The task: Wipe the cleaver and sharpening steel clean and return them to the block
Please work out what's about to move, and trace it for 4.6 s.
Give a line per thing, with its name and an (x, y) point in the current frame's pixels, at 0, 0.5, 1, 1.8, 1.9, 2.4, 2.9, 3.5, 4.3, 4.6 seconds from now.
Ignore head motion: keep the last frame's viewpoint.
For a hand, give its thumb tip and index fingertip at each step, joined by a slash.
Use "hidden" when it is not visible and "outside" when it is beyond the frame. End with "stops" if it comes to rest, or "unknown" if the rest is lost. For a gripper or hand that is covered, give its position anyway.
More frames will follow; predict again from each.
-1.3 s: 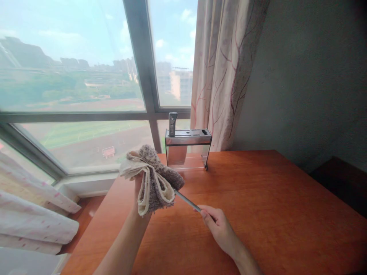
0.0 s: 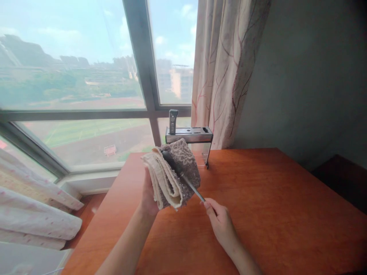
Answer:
black-handled sharpening steel: (186, 180) (182, 187) (185, 183) (193, 178) (189, 181) (202, 174) (186, 184) (187, 186) (185, 189) (185, 185)
left hand: (155, 167)/(169, 166) (161, 170)/(163, 167) (174, 180)/(172, 174) (169, 177)/(171, 171) (168, 176)/(169, 172) (171, 180)/(171, 173) (168, 177)/(170, 173) (175, 176)/(172, 169) (173, 176)/(172, 170) (172, 177)/(170, 172)
right hand: (206, 204)/(200, 207) (204, 208)/(200, 220) (206, 206)/(201, 215) (211, 203)/(206, 203) (207, 205)/(202, 209) (216, 200)/(212, 210) (205, 207)/(204, 222) (204, 207)/(201, 217) (202, 211)/(198, 225) (203, 210)/(204, 212)

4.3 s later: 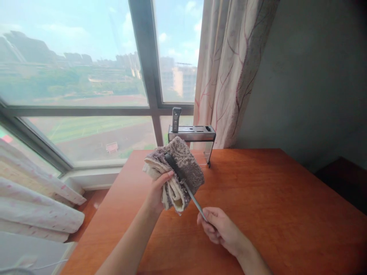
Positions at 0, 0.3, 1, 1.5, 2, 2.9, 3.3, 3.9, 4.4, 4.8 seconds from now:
folded grey and cream towel: (175, 173) (175, 172) (182, 173) (177, 173) (169, 170) (165, 165) (177, 171) (176, 170) (170, 168) (182, 173)
black-handled sharpening steel: (186, 187) (187, 183) (188, 185) (193, 181) (185, 193) (188, 183) (196, 179) (197, 179) (190, 182) (195, 182)
left hand: (175, 174)/(174, 168) (174, 174)/(172, 170) (177, 172)/(180, 170) (180, 172)/(174, 166) (165, 169)/(167, 165) (165, 166)/(163, 159) (180, 174)/(175, 165) (179, 173)/(174, 165) (171, 170)/(169, 166) (185, 179)/(177, 166)
right hand: (203, 209)/(199, 223) (204, 208)/(205, 210) (204, 206)/(197, 211) (211, 204)/(205, 197) (203, 214)/(199, 227) (205, 206)/(198, 202) (209, 202)/(203, 197) (210, 201)/(206, 198) (206, 203)/(202, 201) (209, 202)/(206, 199)

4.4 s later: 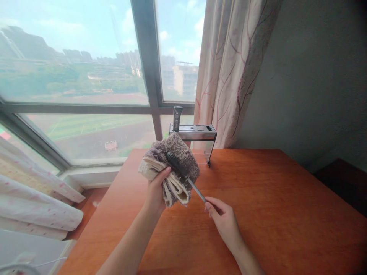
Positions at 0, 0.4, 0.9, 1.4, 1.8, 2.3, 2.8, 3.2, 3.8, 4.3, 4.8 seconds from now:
folded grey and cream towel: (170, 167) (182, 172) (170, 167) (176, 172) (169, 167) (174, 170) (192, 183) (185, 181) (199, 190) (200, 191) (197, 190)
black-handled sharpening steel: (190, 182) (195, 181) (192, 181) (197, 179) (193, 181) (195, 182) (206, 178) (204, 177) (201, 187) (209, 184) (195, 173)
left hand: (172, 169)/(169, 165) (185, 179)/(178, 166) (172, 169)/(169, 162) (183, 175)/(176, 164) (174, 169)/(170, 164) (178, 171)/(173, 163) (198, 187)/(193, 178) (185, 179)/(188, 175) (195, 188)/(199, 182) (204, 197)/(202, 191) (199, 188)/(193, 180)
right hand: (206, 203)/(202, 200) (209, 202)/(206, 199) (208, 202)/(207, 199) (209, 203)/(206, 200) (210, 201)/(206, 202) (209, 202)/(213, 206) (212, 199)/(215, 204) (212, 201)/(207, 209) (211, 210)/(212, 223) (215, 205)/(209, 208) (201, 210)/(195, 214)

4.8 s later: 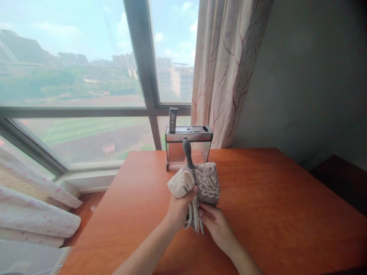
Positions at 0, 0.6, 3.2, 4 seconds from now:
folded grey and cream towel: (194, 191) (197, 203) (194, 200) (194, 200)
black-handled sharpening steel: (192, 174) (194, 174) (191, 105) (188, 133)
right hand: (199, 211)/(193, 216) (197, 157)/(193, 157) (191, 90)/(192, 90) (187, 121)/(187, 120)

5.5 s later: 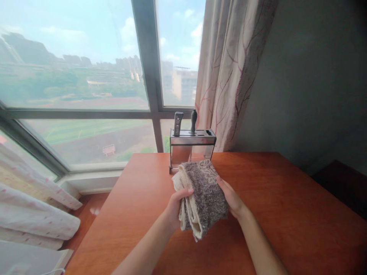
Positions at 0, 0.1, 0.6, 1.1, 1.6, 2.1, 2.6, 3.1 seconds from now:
folded grey and cream towel: (201, 197) (201, 199) (207, 198) (206, 200) (208, 200) (210, 199) stops
left hand: (192, 191)/(201, 189) (194, 193)/(202, 191) (200, 188)/(194, 175) (194, 185)/(193, 178) (194, 181)/(201, 179) (195, 183)/(201, 175) (200, 188)/(201, 175) (197, 185)/(198, 180)
right hand: (217, 177)/(208, 176) (215, 181)/(207, 179) (218, 183)/(215, 175) (218, 182)/(212, 180) (203, 193)/(202, 181) (203, 201)/(203, 180) (213, 181)/(212, 172) (197, 198)/(195, 182)

